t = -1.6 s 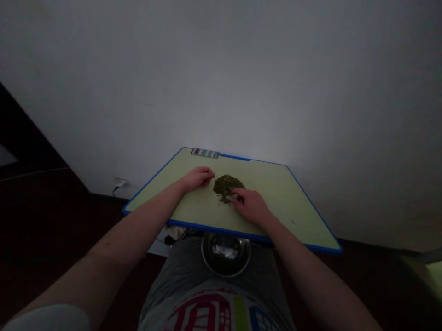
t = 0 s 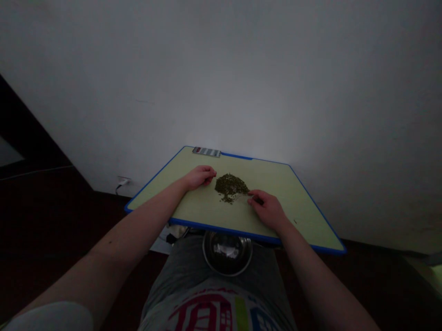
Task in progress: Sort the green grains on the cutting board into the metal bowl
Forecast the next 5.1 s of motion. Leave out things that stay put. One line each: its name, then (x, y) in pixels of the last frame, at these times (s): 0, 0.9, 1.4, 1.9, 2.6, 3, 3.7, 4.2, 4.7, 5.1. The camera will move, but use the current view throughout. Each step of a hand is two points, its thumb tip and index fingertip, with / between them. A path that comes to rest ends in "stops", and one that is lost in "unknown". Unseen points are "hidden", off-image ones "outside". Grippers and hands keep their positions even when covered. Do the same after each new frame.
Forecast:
clear plastic protractor: (242, 198) (239, 205) (243, 206) (240, 203) (246, 199) (240, 210) (234, 214) (232, 219) stops
right hand: (251, 201)/(248, 195) (247, 206)/(243, 200) (251, 208)/(248, 203) (248, 206)/(246, 201) (253, 202)/(251, 199) (249, 213)/(248, 209) (242, 213)/(237, 206) (240, 220)/(235, 213) stops

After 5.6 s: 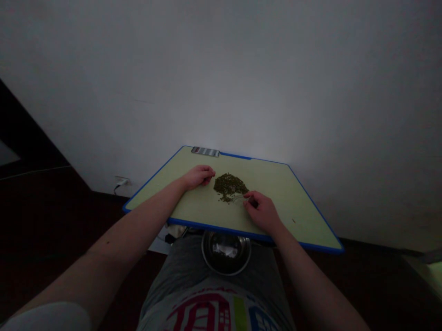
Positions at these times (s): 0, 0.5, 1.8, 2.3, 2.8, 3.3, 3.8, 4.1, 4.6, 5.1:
clear plastic protractor: (238, 200) (234, 202) (232, 219) (233, 220) (232, 206) (230, 196) (221, 200) (221, 207) (223, 214) (227, 217)
right hand: (247, 203)/(244, 198) (242, 203)/(238, 197) (240, 219)/(236, 213) (241, 220)/(237, 213) (239, 207)/(237, 202) (233, 198)/(232, 192) (230, 201)/(226, 195) (229, 207)/(224, 200) (230, 212)/(224, 206) (234, 215)/(228, 209)

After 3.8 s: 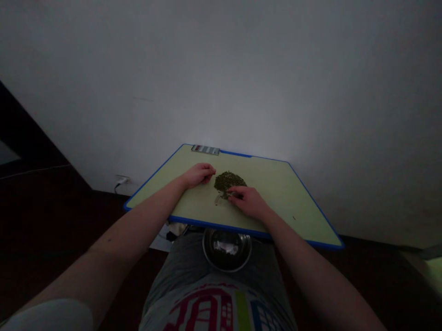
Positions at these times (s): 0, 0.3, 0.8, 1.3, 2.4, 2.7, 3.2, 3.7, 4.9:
clear plastic protractor: (222, 198) (222, 204) (224, 211) (228, 214) (235, 218) (232, 214) (235, 212) (249, 191) (245, 191)
right hand: (231, 199)/(227, 193) (230, 204)/(225, 198) (231, 209)/(225, 203) (235, 213)/(229, 207) (242, 216)/(236, 210) (241, 213)/(235, 207) (244, 212)/(238, 206) (255, 194)/(254, 190) (251, 193)/(247, 187)

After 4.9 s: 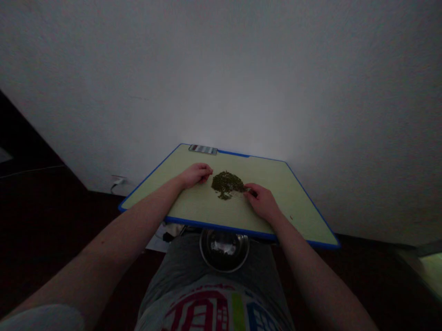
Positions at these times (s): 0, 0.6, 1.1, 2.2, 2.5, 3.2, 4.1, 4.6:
clear plastic protractor: (241, 191) (239, 195) (239, 196) (239, 196) (238, 196) (233, 206) (233, 217) (236, 200)
right hand: (247, 193)/(243, 187) (248, 197)/(245, 191) (248, 198)/(245, 192) (249, 198)/(245, 193) (248, 199)/(244, 194) (241, 207)/(237, 202) (240, 217)/(235, 211) (244, 202)/(242, 197)

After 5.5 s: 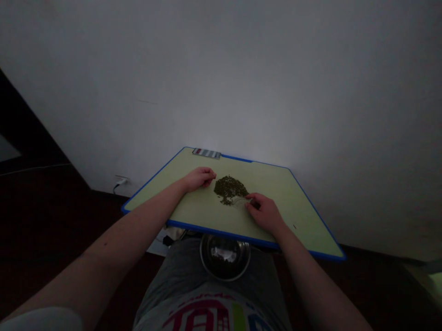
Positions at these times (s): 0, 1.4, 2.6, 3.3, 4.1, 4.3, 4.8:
clear plastic protractor: (240, 201) (232, 209) (237, 223) (243, 206) (240, 203) (238, 204) (234, 211)
right hand: (248, 204)/(246, 199) (242, 209)/(236, 203) (246, 226)/(243, 220) (251, 210)/(248, 206) (248, 205)/(246, 200) (246, 205)/(242, 199) (242, 212)/(237, 203)

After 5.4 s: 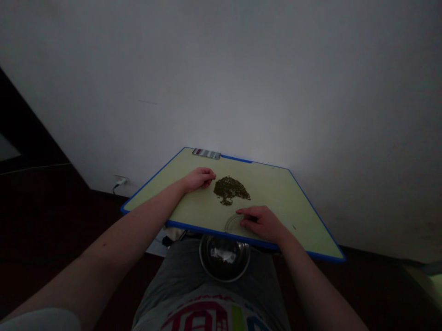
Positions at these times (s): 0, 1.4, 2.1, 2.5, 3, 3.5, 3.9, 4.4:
clear plastic protractor: (234, 222) (235, 224) (236, 223) (236, 220) (244, 202) (244, 202) (244, 200) (240, 202)
right hand: (243, 223)/(236, 213) (244, 226)/(237, 217) (244, 225)/(238, 216) (244, 221)/(239, 213) (251, 204)/(250, 199) stops

